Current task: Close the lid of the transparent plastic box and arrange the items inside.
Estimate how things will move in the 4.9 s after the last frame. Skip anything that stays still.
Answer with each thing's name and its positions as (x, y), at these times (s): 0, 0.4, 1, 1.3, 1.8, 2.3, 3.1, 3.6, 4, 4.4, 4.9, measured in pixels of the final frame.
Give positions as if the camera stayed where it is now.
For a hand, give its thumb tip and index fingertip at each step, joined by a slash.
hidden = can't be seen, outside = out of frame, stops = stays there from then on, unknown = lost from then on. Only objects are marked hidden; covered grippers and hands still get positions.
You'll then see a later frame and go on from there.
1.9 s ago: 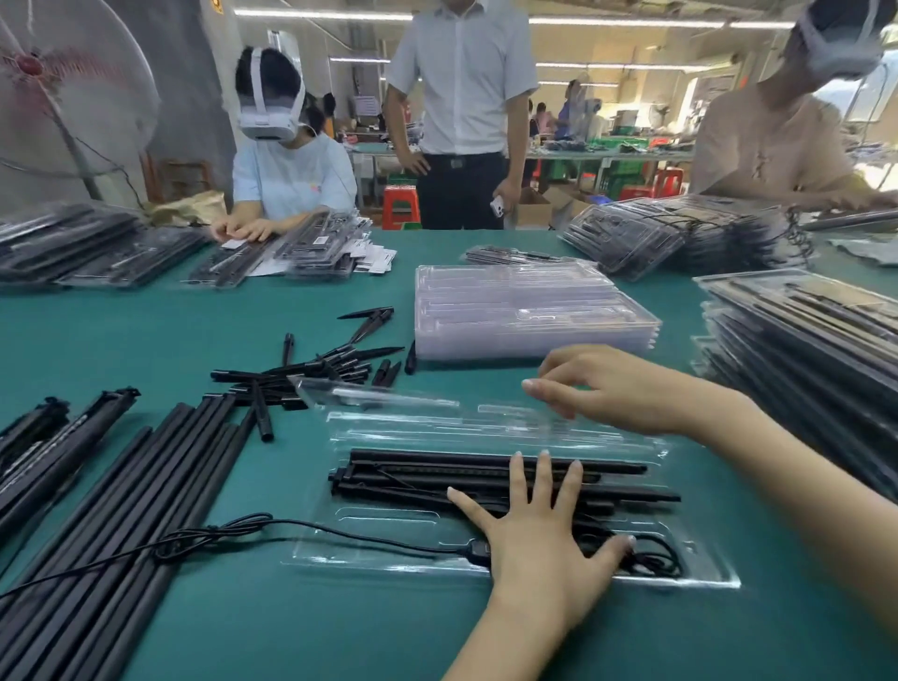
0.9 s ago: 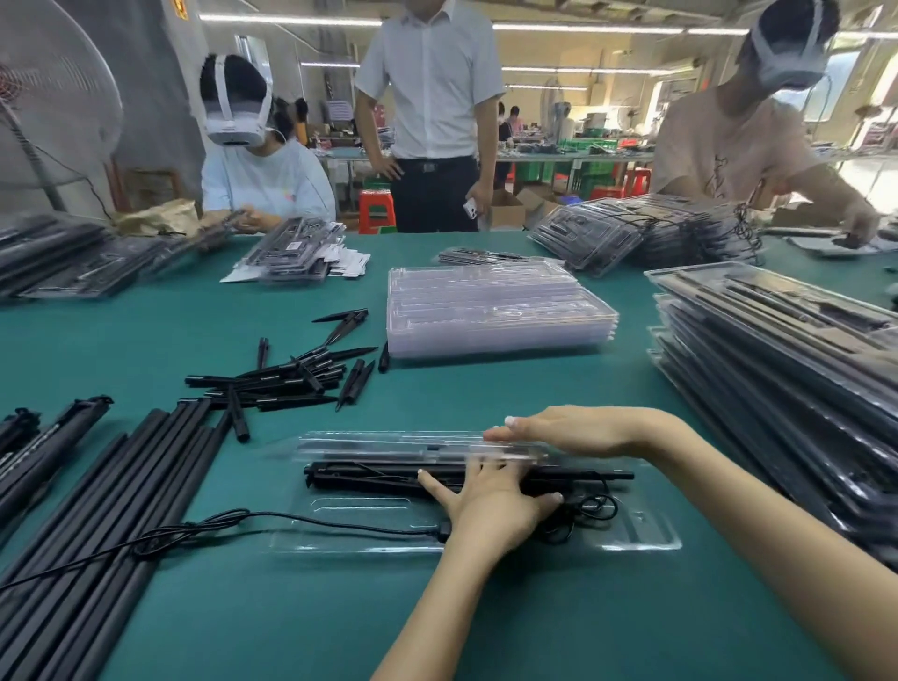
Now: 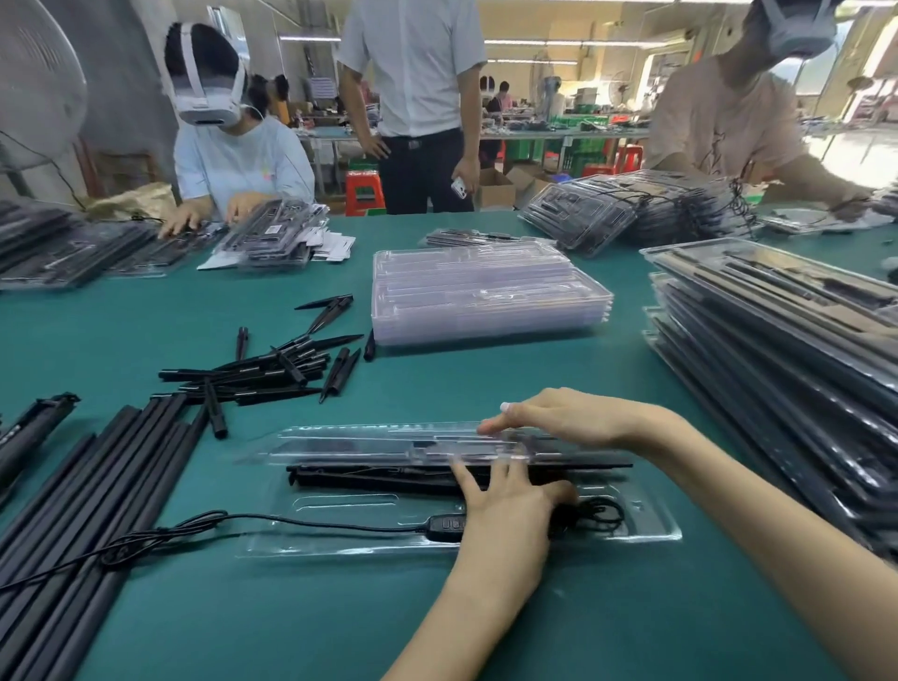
left hand: (523, 507)/(574, 481) (561, 524)/(587, 471) (553, 532)/(555, 459) (556, 537)/(580, 456) (545, 544)/(528, 457) (512, 467)/(499, 396) (525, 543)/(508, 430) (522, 514)/(508, 432) (522, 515)/(509, 433) (526, 526)/(510, 433) (523, 516)/(510, 430)
right hand: (498, 410)/(477, 435) (504, 450)/(473, 437) (500, 449)/(471, 438) (497, 432)/(477, 439) (505, 459)/(475, 442) (508, 468)/(478, 432) (668, 507)/(644, 482) (626, 522)/(589, 484) (603, 531)/(581, 460) (612, 512)/(595, 511) (578, 513)/(578, 507)

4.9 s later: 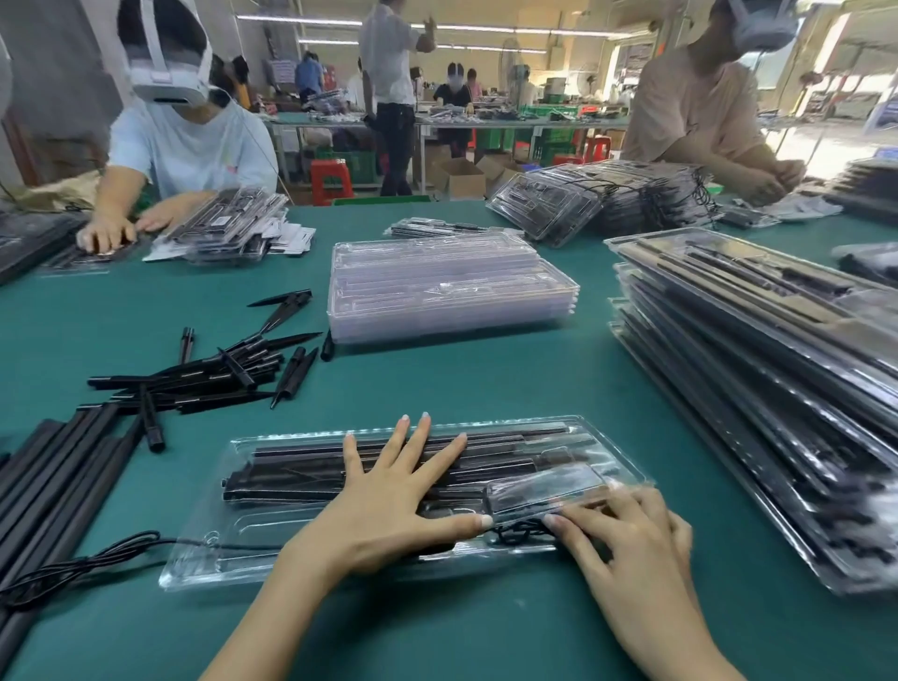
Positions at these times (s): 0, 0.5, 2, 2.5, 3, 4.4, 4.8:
left hand: (483, 525)/(471, 432) (485, 540)/(473, 433) (514, 464)/(528, 422) (497, 465)/(488, 410) (366, 419)/(374, 367) (477, 497)/(475, 424) (484, 515)/(478, 424)
right hand: (541, 518)/(542, 510) (540, 505)/(552, 519) (527, 532)/(498, 481) (503, 437)/(487, 389) (471, 462)/(465, 409) (474, 457)/(485, 391) (598, 508)/(618, 417)

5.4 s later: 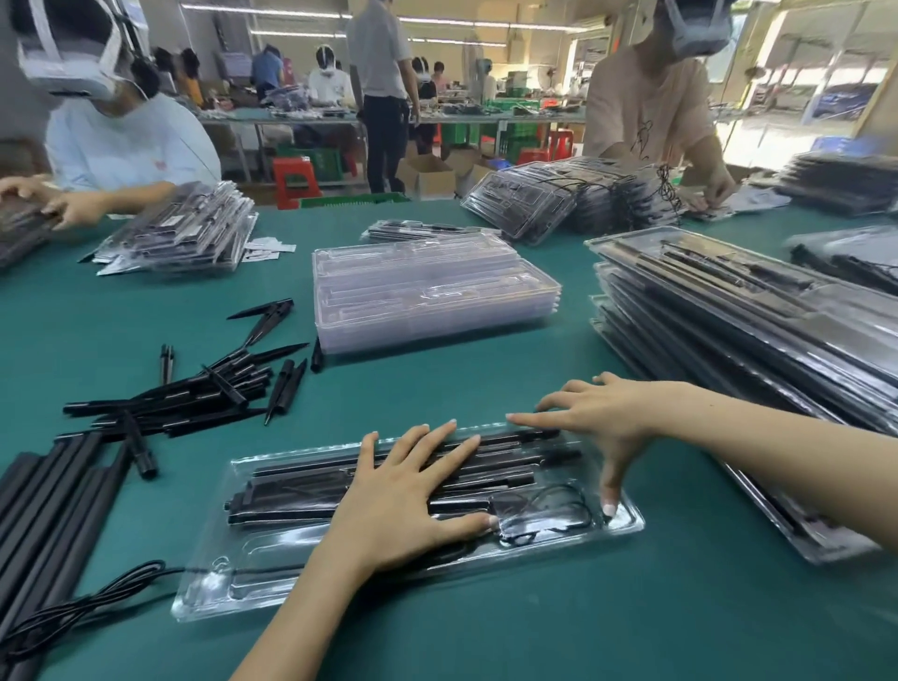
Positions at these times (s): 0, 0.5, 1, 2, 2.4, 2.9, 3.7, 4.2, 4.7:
clear plastic clamshell box with black rods and cable: (407, 514) (406, 518) (398, 516) (404, 521) (408, 513) (406, 518) (429, 505) stops
left hand: (491, 518)/(480, 431) (487, 514)/(478, 430) (486, 503)/(473, 413) (623, 501)/(569, 375) (588, 496)/(556, 382) (613, 498)/(565, 389) (389, 480)/(397, 427) (422, 509)/(401, 435) (425, 514)/(395, 426)
right hand: (602, 516)/(506, 414) (598, 510)/(489, 411) (590, 510)/(498, 402) (588, 507)/(512, 426) (595, 510)/(522, 429) (589, 510)/(518, 429) (433, 480)/(449, 373) (415, 527)/(442, 412) (417, 525)/(437, 415)

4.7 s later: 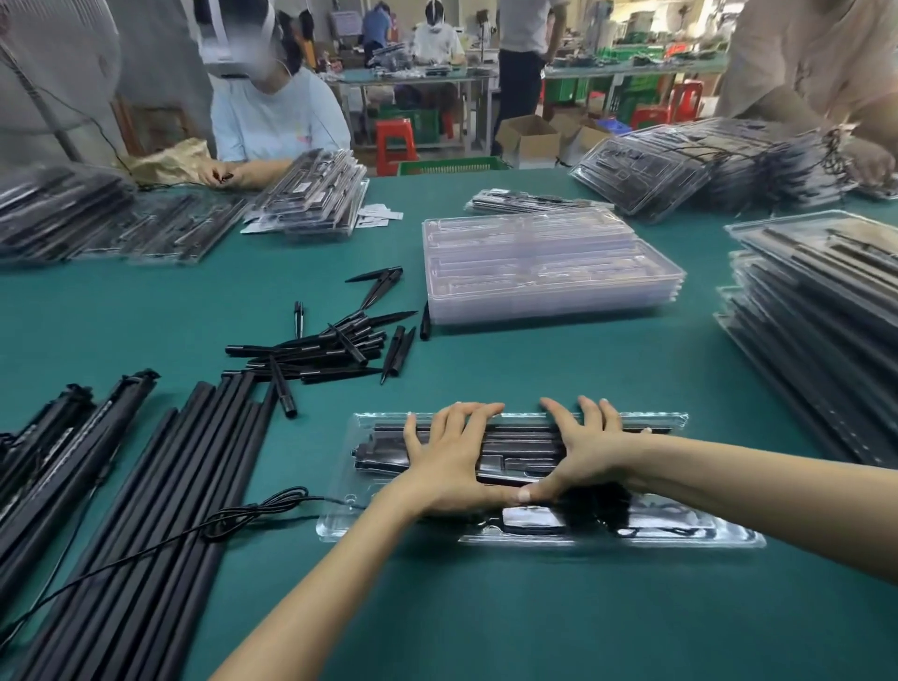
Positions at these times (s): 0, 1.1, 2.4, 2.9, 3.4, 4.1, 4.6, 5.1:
clear plastic clamshell box with black rods and cable: (530, 479) (547, 486) (539, 487) (535, 480) (528, 482) (537, 487) (527, 475) (523, 474)
left hand: (529, 489)/(503, 402) (491, 440)/(476, 382) (361, 489)/(330, 470) (367, 493)/(344, 475) (355, 509)/(337, 520) (349, 497)/(329, 521) (346, 506)/(338, 519) (341, 500)/(329, 507)
right hand: (519, 498)/(542, 396) (514, 502)/(527, 398) (351, 509)/(292, 421) (360, 501)/(289, 441) (327, 425)/(316, 401) (569, 388)/(556, 374) (711, 498)/(715, 476) (704, 522)/(709, 472)

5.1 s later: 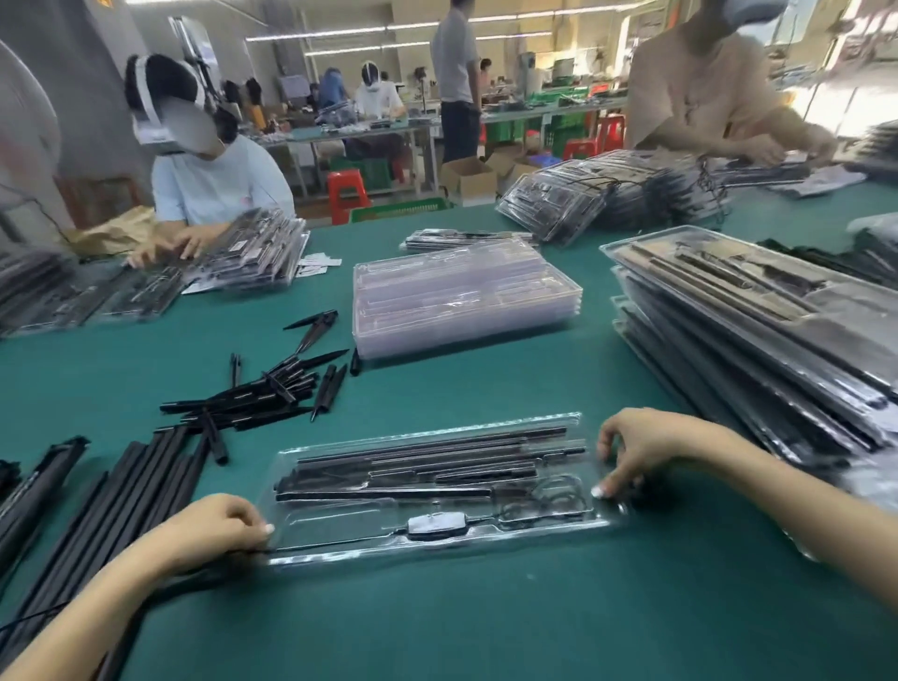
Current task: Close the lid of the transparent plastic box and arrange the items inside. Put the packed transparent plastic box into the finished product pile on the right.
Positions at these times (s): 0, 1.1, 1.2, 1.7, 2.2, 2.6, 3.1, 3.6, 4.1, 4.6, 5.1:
clear plastic clamshell box with black rods and cable: (438, 487) (431, 502) (427, 500) (427, 501) (431, 489) (434, 492) (435, 498) (436, 500) (434, 495) (442, 493) (428, 410)
left hand: (270, 537)/(257, 545) (626, 499)/(563, 388) (625, 496)/(562, 388) (615, 491)/(555, 392) (559, 413)/(564, 384) (590, 455)/(580, 401) (603, 501)/(581, 445) (604, 583)/(622, 596) (618, 590)/(618, 605) (361, 513)/(360, 506) (389, 399)/(393, 404)
right hand: (595, 507)/(604, 463) (597, 502)/(526, 418) (595, 500)/(525, 424) (594, 497)/(541, 410) (593, 484)/(609, 506) (593, 499)/(603, 507) (612, 527)/(620, 539) (586, 501)/(597, 536) (593, 513)/(612, 531) (590, 485)/(594, 518) (604, 309)/(585, 316)

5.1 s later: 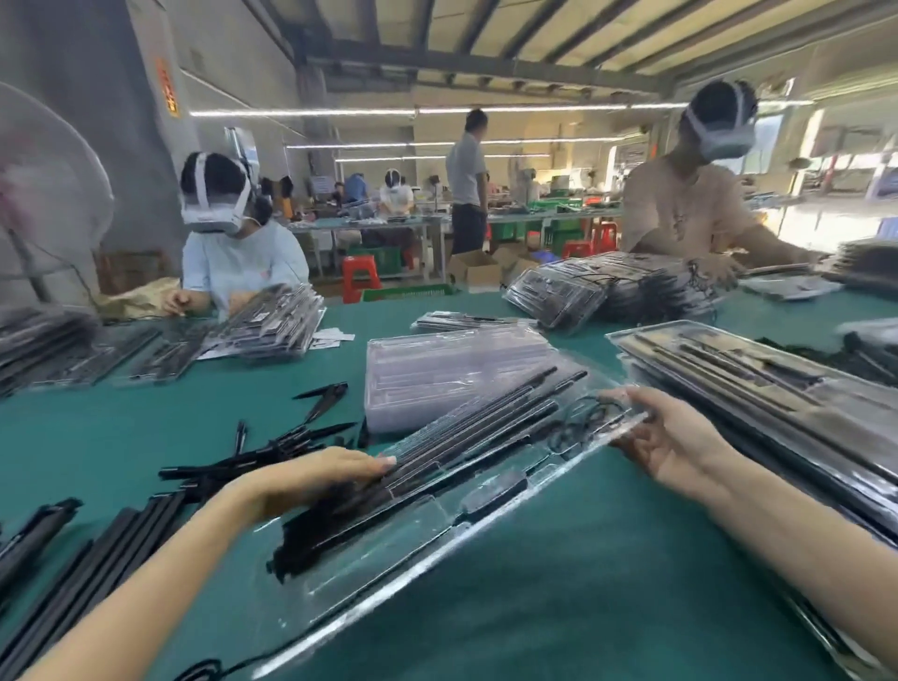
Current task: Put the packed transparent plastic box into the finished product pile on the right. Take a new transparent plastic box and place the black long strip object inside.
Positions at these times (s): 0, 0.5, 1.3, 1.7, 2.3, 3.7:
clear plastic clamshell box with black rods and cable: (442, 484) (755, 356) (805, 403) (721, 363) stops
left hand: (407, 469)/(406, 477) (701, 334)/(737, 366) (829, 401)/(710, 394) (488, 429)/(465, 390) (411, 436)/(398, 401) (421, 419)/(415, 385)
right hand: (616, 391)/(597, 398) (862, 284)/(797, 324) (797, 337)/(810, 325) (468, 384)/(464, 381) (425, 397)/(430, 398) (431, 342)/(435, 353)

